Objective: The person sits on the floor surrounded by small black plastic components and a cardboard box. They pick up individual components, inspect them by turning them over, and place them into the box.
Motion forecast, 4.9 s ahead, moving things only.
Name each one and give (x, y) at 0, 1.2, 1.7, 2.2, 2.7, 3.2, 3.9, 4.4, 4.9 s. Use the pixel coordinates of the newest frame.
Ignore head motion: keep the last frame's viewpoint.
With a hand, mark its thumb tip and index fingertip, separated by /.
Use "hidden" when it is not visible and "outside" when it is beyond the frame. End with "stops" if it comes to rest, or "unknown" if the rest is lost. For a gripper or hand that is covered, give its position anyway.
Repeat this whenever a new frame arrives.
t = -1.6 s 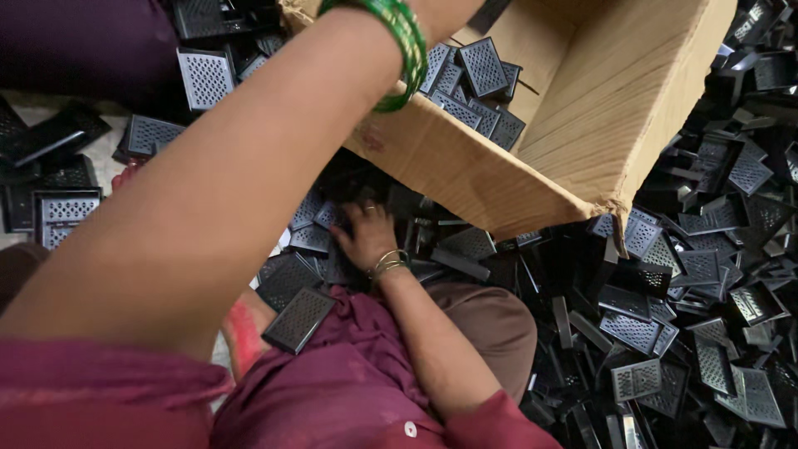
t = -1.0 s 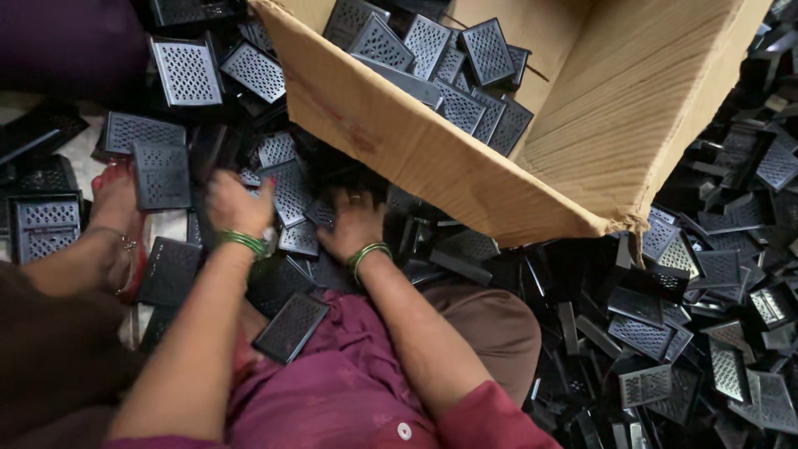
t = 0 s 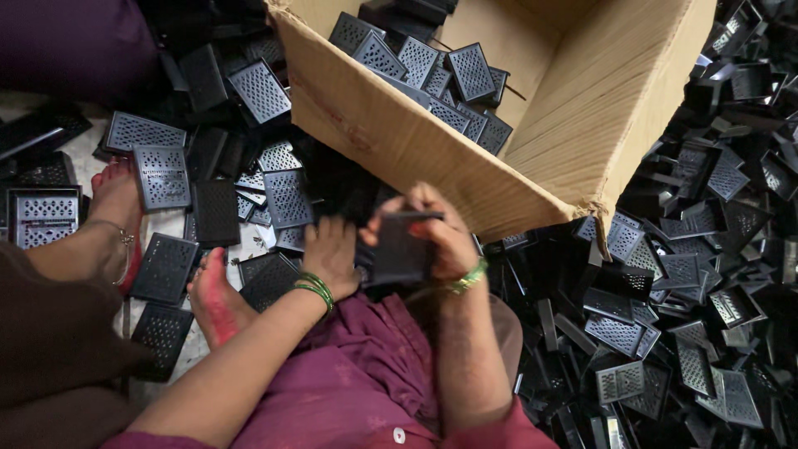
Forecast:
black perforated plastic lid: (404, 247) (431, 259) (430, 254) (387, 231) (385, 204) (340, 198) (392, 190) (389, 191) (412, 183)
black perforated plastic tray: hidden hidden hidden (331, 219) (373, 205) (322, 171) (376, 193) (374, 194) (399, 185)
left hand: (360, 273)/(350, 230) (464, 249)/(456, 244) (442, 264)/(450, 225) (342, 189)/(351, 183) (387, 221)/(372, 180) (309, 170)/(334, 166) (382, 232)/(364, 174) (382, 236)/(360, 172) (399, 233)/(384, 154)
right hand: (419, 227)/(421, 213) (456, 257)/(438, 230) (446, 250)/(429, 225) (412, 186)/(389, 188) (403, 187)/(402, 179) (332, 224)/(350, 173) (396, 205)/(402, 168) (389, 223)/(395, 161) (415, 228)/(412, 145)

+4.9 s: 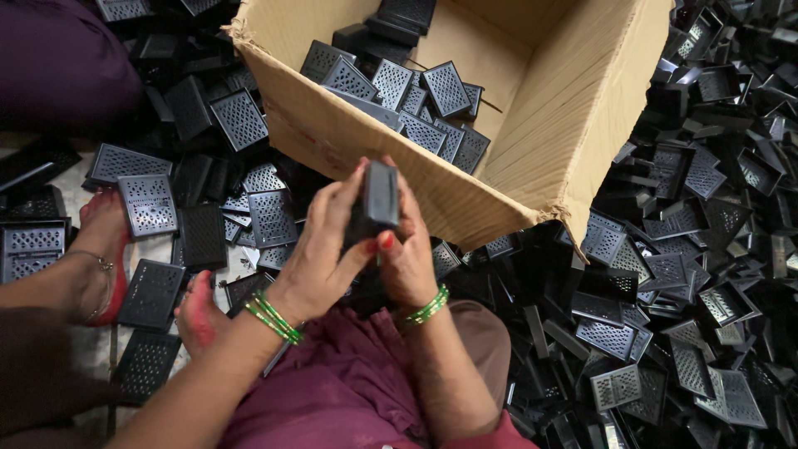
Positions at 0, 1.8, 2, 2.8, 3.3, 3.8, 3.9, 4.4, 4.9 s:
black perforated plastic lid: (385, 197) hidden (441, 91) hidden hidden hidden hidden hidden hidden
black perforated plastic tray: (373, 200) hidden (433, 96) hidden hidden hidden hidden hidden hidden
black perforated plastic tray: (151, 296) (151, 296) (151, 296) (151, 296) (158, 287) (164, 281) (179, 238) (264, 235) (290, 225)
black perforated plastic lid: hidden hidden hidden hidden hidden (333, 250) (334, 235) (325, 222) (314, 219)
black perforated plastic lid: (269, 338) (269, 338) (269, 338) (281, 341) (282, 292) stops
right hand: (385, 240)/(385, 161) (303, 298)/(308, 251) (318, 332)/(298, 280) (327, 271)/(322, 239) (355, 264)/(359, 233) (345, 271)/(348, 231) (337, 263)/(346, 224) (326, 266)/(323, 206) (305, 264)/(328, 193)

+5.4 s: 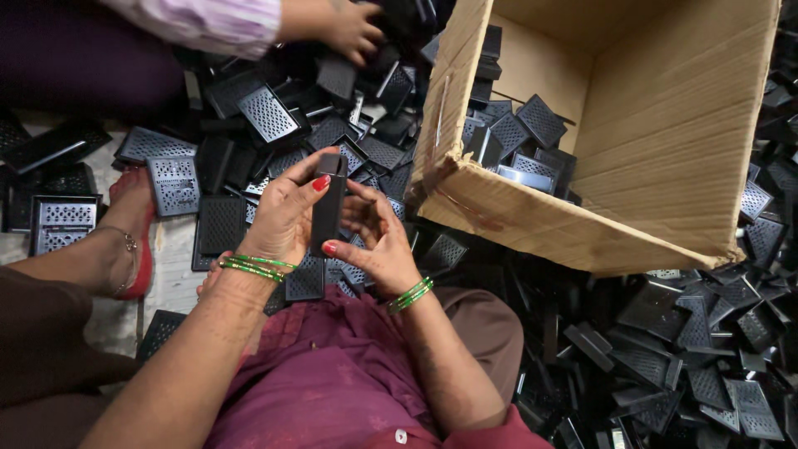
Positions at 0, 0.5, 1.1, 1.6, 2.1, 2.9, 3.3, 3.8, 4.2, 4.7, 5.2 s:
black perforated plastic tray: (325, 203) (342, 189) (344, 200) (573, 132) hidden hidden hidden hidden hidden hidden hidden
black perforated plastic lid: (339, 202) (350, 194) (348, 202) (583, 131) hidden hidden hidden hidden hidden hidden hidden
black perforated plastic lid: (304, 278) (304, 278) (304, 278) (304, 278) (304, 278) (299, 261) (309, 249) (357, 212) (352, 216) (349, 213) (368, 202)
black perforated plastic plate: (161, 334) (161, 334) (161, 334) (170, 341) (175, 344) (185, 354) (185, 374) (238, 250) (271, 197) stops
black perforated plastic tray: hidden hidden hidden (346, 165) (346, 165) (346, 165) (346, 165) (346, 165) (346, 165) (336, 181) (323, 204)
left hand: (320, 181)/(336, 153) (340, 180)/(340, 169) (325, 170)/(335, 170) (235, 235)/(225, 233) (214, 268)/(189, 256) (185, 316)/(176, 299) (184, 361)/(172, 339) (257, 224)/(249, 214) (351, 189)/(326, 161) (339, 183)/(324, 166) (328, 169)/(320, 175)
right hand: (329, 250)/(348, 184) (333, 233)/(373, 177) (355, 214)/(355, 208) (545, 188)/(602, 175) (306, 256)/(321, 211) (296, 290)/(308, 228) (308, 281)/(321, 218) (337, 238)/(374, 184) (336, 254)/(372, 186) (330, 248)/(368, 180) (336, 247)/(388, 171)

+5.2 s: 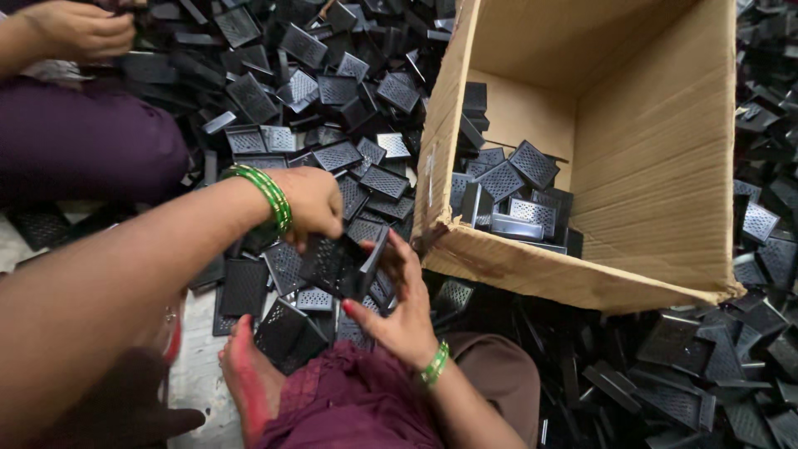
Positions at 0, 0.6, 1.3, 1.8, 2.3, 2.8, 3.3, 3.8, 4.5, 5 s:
black perforated plastic lid: (372, 264) (351, 391) (269, 383) (314, 354) (307, 346) (305, 342) (301, 345) (308, 324) (307, 359) (306, 367)
black perforated plastic tray: (332, 263) (263, 405) (240, 353) (290, 327) (287, 328) (283, 326) (282, 328) (277, 301) (284, 333) (284, 351)
left hand: (334, 232)/(327, 237) outside/(306, 367) (71, 425)/(257, 282) (179, 337)/(300, 269) (208, 326)/(289, 264) (212, 315)/(282, 263) (218, 327)/(278, 265) (294, 368)/(275, 259) (261, 414)/(263, 308) outside/(244, 286)
right hand: (345, 308)/(389, 231) outside/(381, 324) outside/(319, 315) (290, 446)/(342, 295) (287, 443)/(328, 293) (302, 430)/(324, 287) (299, 438)/(323, 290) (281, 412)/(341, 277) outside/(345, 303) outside/(340, 307)

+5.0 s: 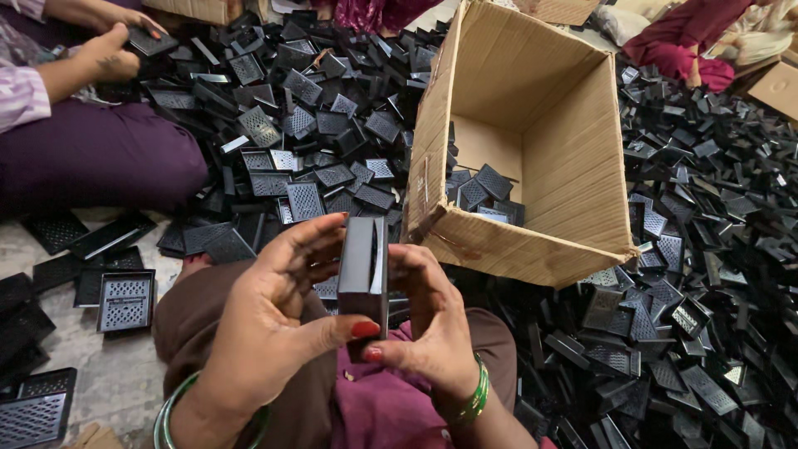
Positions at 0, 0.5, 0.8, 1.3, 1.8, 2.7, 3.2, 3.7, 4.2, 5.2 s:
black perforated plastic lid: (379, 274) (383, 268) (377, 264) (365, 284) (578, 160) hidden hidden hidden hidden hidden
black perforated plastic tray: (358, 272) (367, 268) (361, 262) (363, 269) (572, 155) hidden hidden hidden hidden hidden
black perforated plastic tray: hidden hidden hidden hidden hidden hidden hidden (116, 377) (188, 396) (182, 396)
black perforated plastic lid: hidden hidden hidden hidden hidden hidden hidden (313, 200) (338, 236) (337, 220)
black perforated plastic tray: hidden hidden hidden hidden hidden (62, 400) (121, 366) stops
left hand: (368, 330)/(343, 220) (369, 333)/(351, 230) (374, 302)/(348, 242) (344, 272)/(326, 254) (151, 292)/(106, 300) (87, 415)/(29, 437) (103, 350)/(101, 352) (114, 336)/(132, 316) (222, 411)/(216, 331) (217, 383)/(204, 360)
right hand: (370, 353)/(388, 249) (362, 359)/(383, 255) (357, 328)/(410, 245) (357, 322)/(370, 269) (557, 192)/(587, 191) (348, 315)/(353, 281) (340, 283)/(350, 257) (319, 241)/(310, 225) (334, 265)/(349, 248) (344, 238)/(347, 212)

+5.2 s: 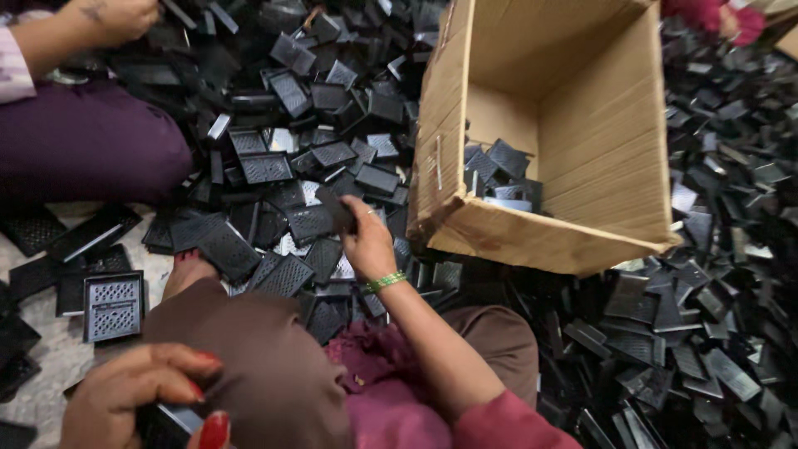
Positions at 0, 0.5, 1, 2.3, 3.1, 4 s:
black perforated plastic tray: (172, 424) (397, 187) (268, 172) (352, 181) (368, 184) (365, 209)
black perforated plastic lid: (337, 208) (414, 196) (372, 199) (379, 187) (390, 186) (391, 208)
left hand: (211, 405)/(194, 382) (451, 249)/(365, 89) (309, 210)/(241, 119) (356, 221)/(335, 133) (371, 252)/(342, 133) (367, 280)/(344, 144)
right hand: (346, 227)/(347, 199) (389, 217)/(420, 171) (382, 247)/(422, 180) (373, 242)/(392, 151) (366, 270)/(400, 146) (368, 291)/(399, 160)

